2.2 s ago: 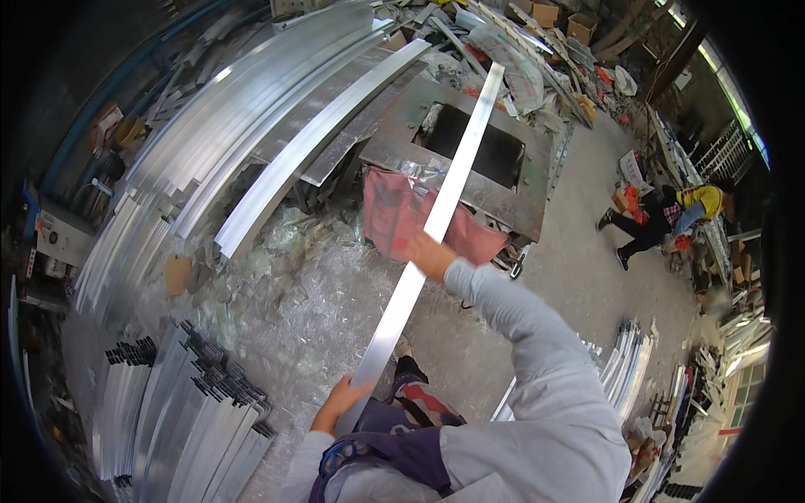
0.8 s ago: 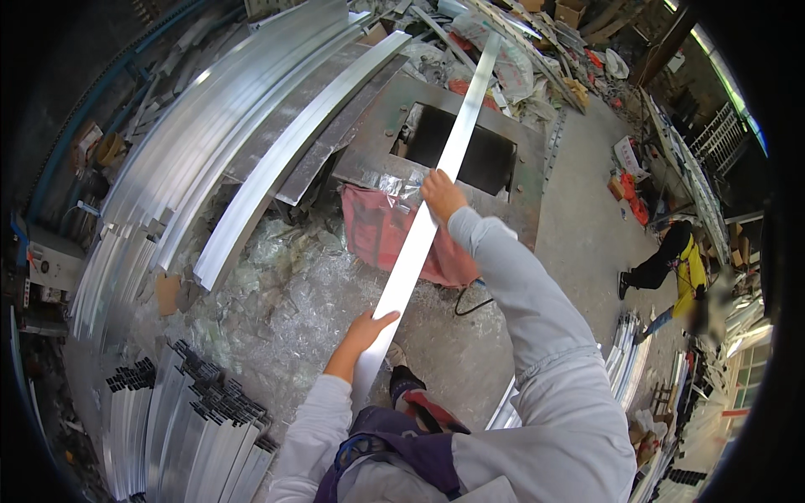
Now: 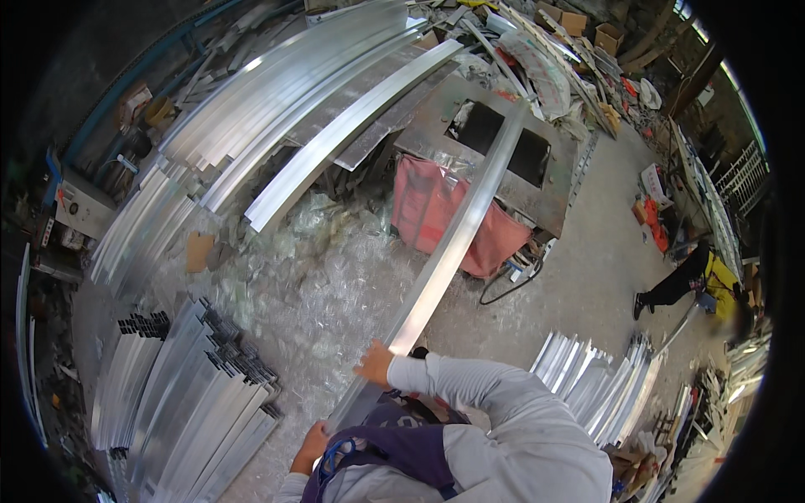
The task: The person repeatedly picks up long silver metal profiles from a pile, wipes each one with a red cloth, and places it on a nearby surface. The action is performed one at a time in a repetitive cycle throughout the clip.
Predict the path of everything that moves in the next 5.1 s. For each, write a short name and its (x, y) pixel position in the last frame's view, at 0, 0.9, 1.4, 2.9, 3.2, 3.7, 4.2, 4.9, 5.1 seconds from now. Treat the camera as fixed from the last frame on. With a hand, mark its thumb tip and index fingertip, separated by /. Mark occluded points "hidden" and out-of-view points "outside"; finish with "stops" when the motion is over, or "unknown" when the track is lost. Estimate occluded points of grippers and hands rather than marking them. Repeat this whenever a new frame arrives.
pair of long silver metal profiles: (443, 270) (456, 234) (398, 353) (418, 322) (442, 280) (468, 201) (433, 260) (437, 222) (450, 197)
left hand: (342, 435)/(328, 427) (394, 363)/(386, 356) (316, 446)/(323, 456) (308, 451)/(314, 465) (329, 421)/(332, 431) (460, 242)/(443, 246) (358, 398)/(347, 387) (377, 341)/(362, 337) (426, 248)/(404, 255)
right hand: (372, 374)/(366, 372) (445, 254)/(438, 250) (366, 392)/(361, 388) (362, 404)/(358, 401) (385, 367)/(376, 363) (480, 179)/(468, 171) (398, 323)/(390, 318) (411, 262)/(403, 259) (452, 178)/(449, 175)

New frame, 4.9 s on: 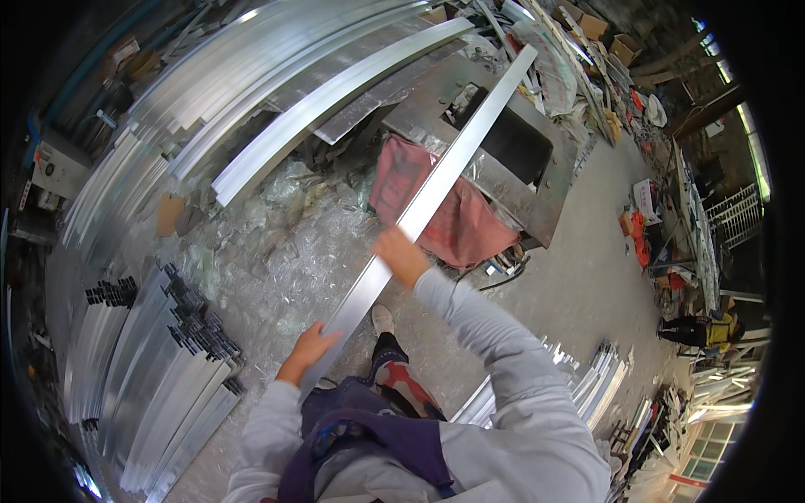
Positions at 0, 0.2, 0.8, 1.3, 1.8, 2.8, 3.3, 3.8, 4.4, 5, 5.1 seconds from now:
pair of long silver metal profiles: (419, 214) (437, 187) (431, 226) (383, 318) (452, 207) (408, 281) (457, 193) (450, 202) (396, 259) (450, 205) (458, 198)
left hand: (342, 334)/(327, 326) (404, 242)/(379, 243) (380, 305)/(363, 300) (316, 418)/(299, 407) (396, 294)/(381, 280) (292, 445)/(287, 435) (388, 309)/(377, 297) (374, 312)/(357, 300) (290, 390)/(301, 391) (371, 311)/(355, 298) (385, 306)/(372, 298)
right hand: (385, 255)/(377, 251) (442, 167)/(439, 163) (422, 230)/(419, 220) (355, 378)/(328, 360) (449, 199)/(445, 192) (320, 392)/(317, 388) (437, 215)/(431, 213) (430, 220)/(421, 208) (375, 328)/(342, 318) (414, 266)/(411, 267) (425, 256)/(423, 258)

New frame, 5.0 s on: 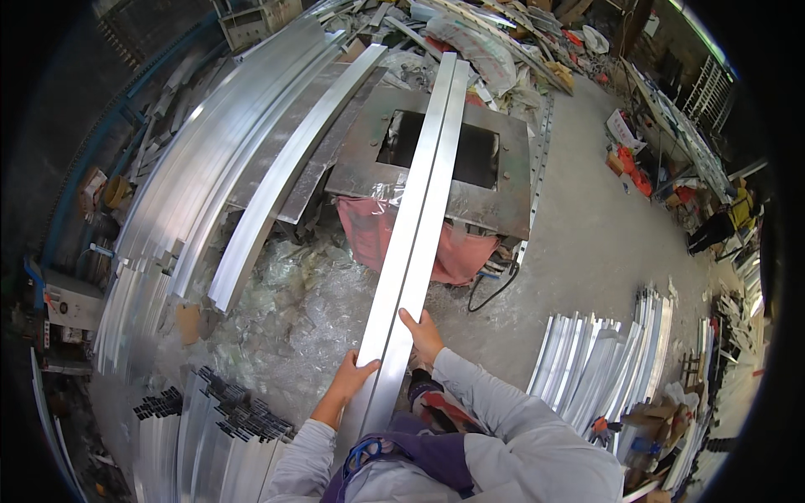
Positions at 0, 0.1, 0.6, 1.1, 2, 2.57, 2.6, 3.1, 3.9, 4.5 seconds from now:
pair of long silver metal profiles: (416, 239) (424, 223) (405, 264) (399, 330) (424, 205) (399, 338) (399, 338) (441, 225) (379, 276) (325, 340)
left hand: (378, 362)/(363, 353) (388, 354)/(378, 349) (385, 386)/(377, 366) (361, 479)/(350, 467) (411, 306)/(406, 290) (353, 492)/(344, 480) (352, 498)/(342, 486) (409, 355)/(400, 336) (361, 412)/(356, 388) (300, 489)/(292, 469)
right hand: (402, 309)/(403, 309) (410, 296)/(413, 297) (414, 301)/(435, 284) (360, 392)/(354, 369) (414, 186)/(412, 174) (361, 424)/(353, 409) (359, 432)/(350, 418) (417, 243)/(410, 227) (369, 343)/(359, 328) (326, 394)/(325, 381)

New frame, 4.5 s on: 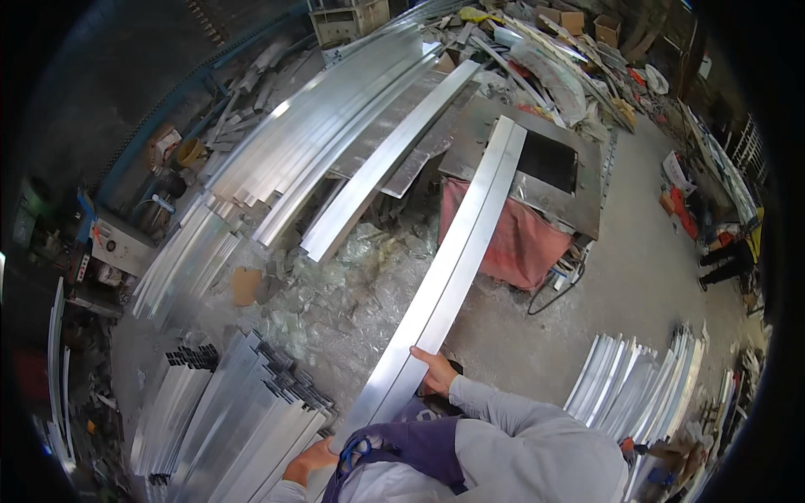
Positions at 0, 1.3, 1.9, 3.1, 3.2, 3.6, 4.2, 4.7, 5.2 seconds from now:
pair of long silver metal profiles: (447, 277) (383, 135) (398, 140) stops
long silver metal profile: (333, 141) (333, 141) (336, 144) (347, 148) (344, 145) (343, 153) (387, 155) (454, 204) (487, 195)
left hand: (345, 457)/(339, 437) (342, 255)/(327, 224) (293, 232)/(268, 222) (293, 253)/(284, 244) (292, 253)/(283, 246) (273, 290)/(260, 292) (303, 336)/(302, 341) (358, 361)/(364, 361) (432, 356)/(425, 347)
right hand: (412, 350)/(408, 341) (417, 170)/(424, 171) (402, 216)/(405, 216) (353, 219)/(353, 219) (354, 206)/(354, 208) (363, 150)/(355, 161) (383, 176)/(374, 181) (442, 225)/(433, 225) (496, 222)/(467, 219)

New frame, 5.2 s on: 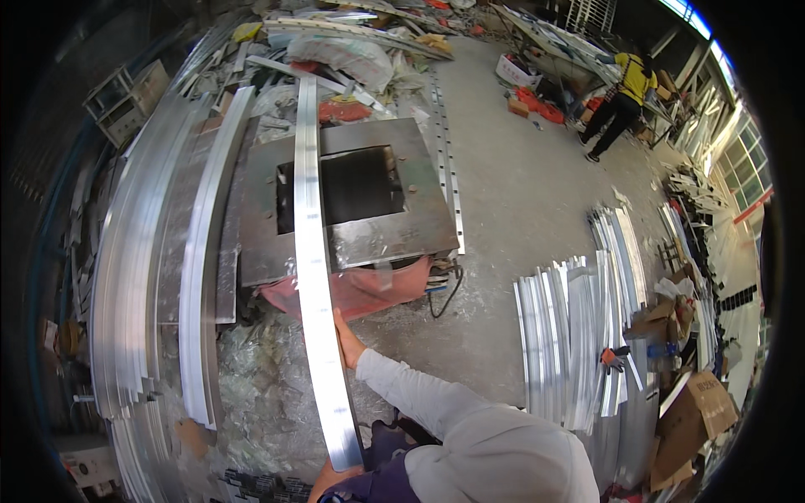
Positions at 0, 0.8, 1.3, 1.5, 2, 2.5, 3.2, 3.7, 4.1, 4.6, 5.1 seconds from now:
long silver metal profile: (313, 277) (342, 306) (347, 330) (337, 284) (338, 258) (347, 333) (355, 277) (346, 251) (370, 325) (362, 338) (350, 248)
left hand: (360, 464)/(351, 453) (391, 494)/(381, 485) (389, 500)/(376, 494) (383, 473)/(368, 469) (366, 376)/(357, 371) outside/(383, 502) (383, 441)/(370, 435) (367, 358)/(359, 354) outside/(398, 499) outside (373, 361)/(357, 351)
right hand: (339, 305)/(309, 315) (370, 409)/(353, 410) (380, 485)/(375, 487) (362, 412)/(351, 414) (334, 269)/(327, 267) (375, 476)/(371, 475) (349, 312)/(336, 313) (334, 242)/(322, 238) (379, 425)/(370, 427) (387, 471)/(377, 472) (338, 252)/(321, 250)

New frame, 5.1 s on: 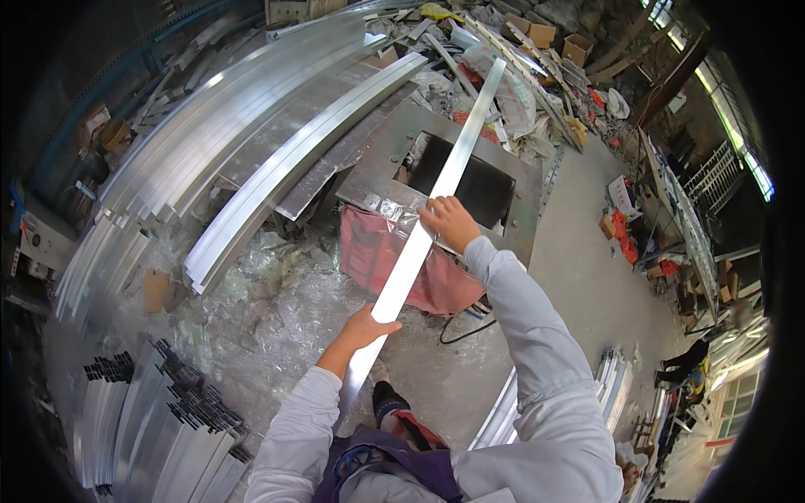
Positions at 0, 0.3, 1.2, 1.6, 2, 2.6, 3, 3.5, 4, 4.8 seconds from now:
long silver metal profile: (424, 233) (421, 245) (415, 267) (440, 219) (422, 254) (388, 322) (419, 245) (428, 252) (392, 331) (412, 221)
left hand: (397, 329)/(383, 315) (366, 385)/(345, 361) (358, 407)/(340, 389) (426, 280)/(406, 272) (358, 394)/(341, 370) (306, 500)/(290, 490) (361, 388)/(345, 366) (370, 385)/(354, 372) outside/(286, 500) (374, 320)/(350, 318)
right hand: (431, 222)/(421, 211) (404, 265)/(400, 263) (394, 300)/(388, 296) (449, 184)/(447, 172) (389, 298)/(383, 292) (328, 450)/(316, 441) (400, 273)/(391, 269) (415, 267)/(411, 263) (320, 449)/(315, 445) (413, 208)/(410, 205)

